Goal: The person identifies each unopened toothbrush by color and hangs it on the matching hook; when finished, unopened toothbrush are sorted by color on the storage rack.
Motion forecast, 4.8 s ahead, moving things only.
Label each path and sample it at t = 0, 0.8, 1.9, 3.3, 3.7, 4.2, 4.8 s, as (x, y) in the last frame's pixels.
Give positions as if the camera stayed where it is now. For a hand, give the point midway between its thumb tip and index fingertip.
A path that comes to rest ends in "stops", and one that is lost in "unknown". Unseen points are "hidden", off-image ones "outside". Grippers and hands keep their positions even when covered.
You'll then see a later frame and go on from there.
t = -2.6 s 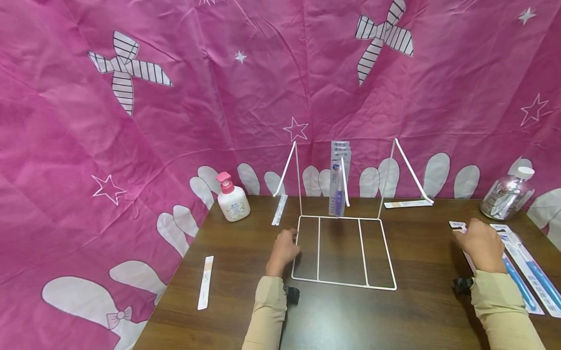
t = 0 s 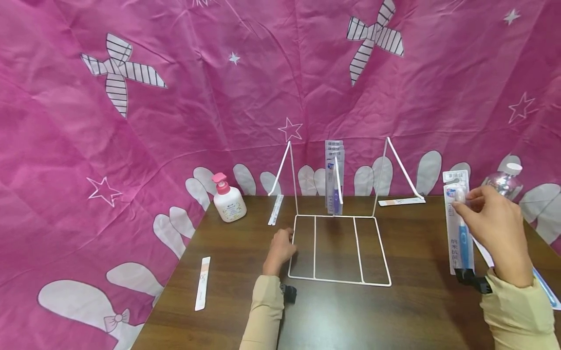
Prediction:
blue toothbrush in blister pack: (459, 224) (443, 228) (415, 224) (397, 185) (394, 177) (389, 174) (386, 171)
right hand: (461, 202) (453, 210) (419, 210) (403, 174) (398, 164) (392, 158) (390, 157)

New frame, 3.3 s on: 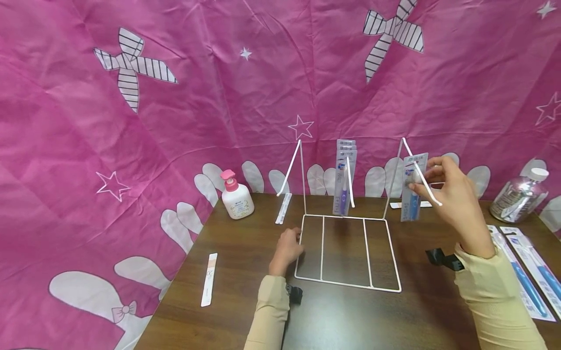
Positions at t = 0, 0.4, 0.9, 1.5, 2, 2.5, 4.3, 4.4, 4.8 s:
blue toothbrush in blister pack: (412, 188) (409, 179) (403, 176) (400, 173) stops
blue toothbrush in blister pack: (519, 274) (519, 274) (519, 274) (519, 274) (519, 274) (519, 274) hidden (515, 255) (514, 250)
right hand: (419, 177) (413, 166) (408, 160) (405, 158) (407, 163) (444, 207) unknown

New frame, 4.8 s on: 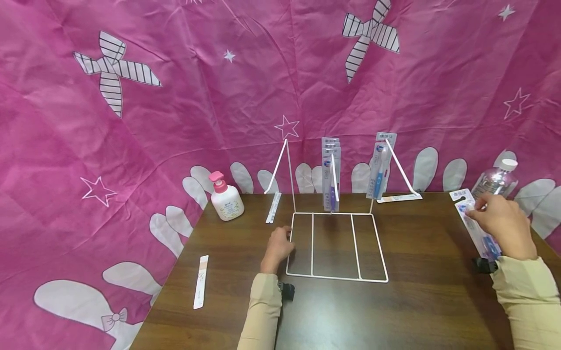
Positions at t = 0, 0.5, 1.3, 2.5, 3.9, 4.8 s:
blue toothbrush in blister pack: (479, 232) (475, 231) (448, 209) (427, 228) (395, 191) (386, 173)
right hand: (474, 212) (468, 207) (456, 188) (427, 212) (403, 182) (390, 158)

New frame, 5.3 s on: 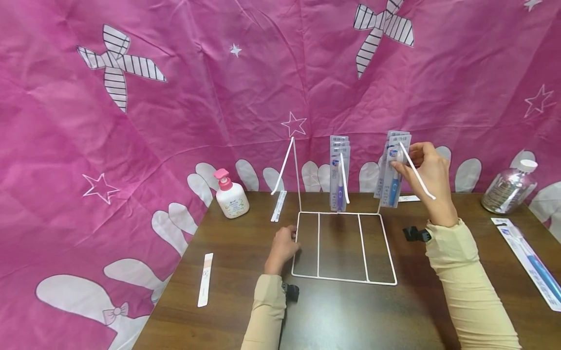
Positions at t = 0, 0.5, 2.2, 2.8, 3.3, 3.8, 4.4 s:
blue toothbrush in blister pack: (530, 263) (530, 263) hidden hidden (511, 247) (502, 231) (474, 203)
right hand: (400, 156) (413, 167) unknown

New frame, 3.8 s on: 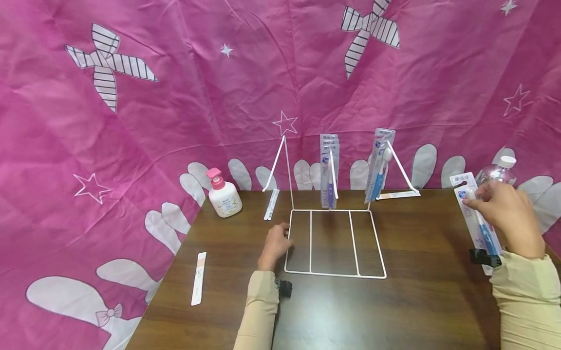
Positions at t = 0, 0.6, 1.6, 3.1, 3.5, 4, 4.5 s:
blue toothbrush in blister pack: (478, 223) (449, 197) (431, 226) (398, 193) (391, 182) (385, 177) hidden
right hand: (470, 198) (455, 181) (438, 206) (405, 181) (398, 167) (393, 161) unknown

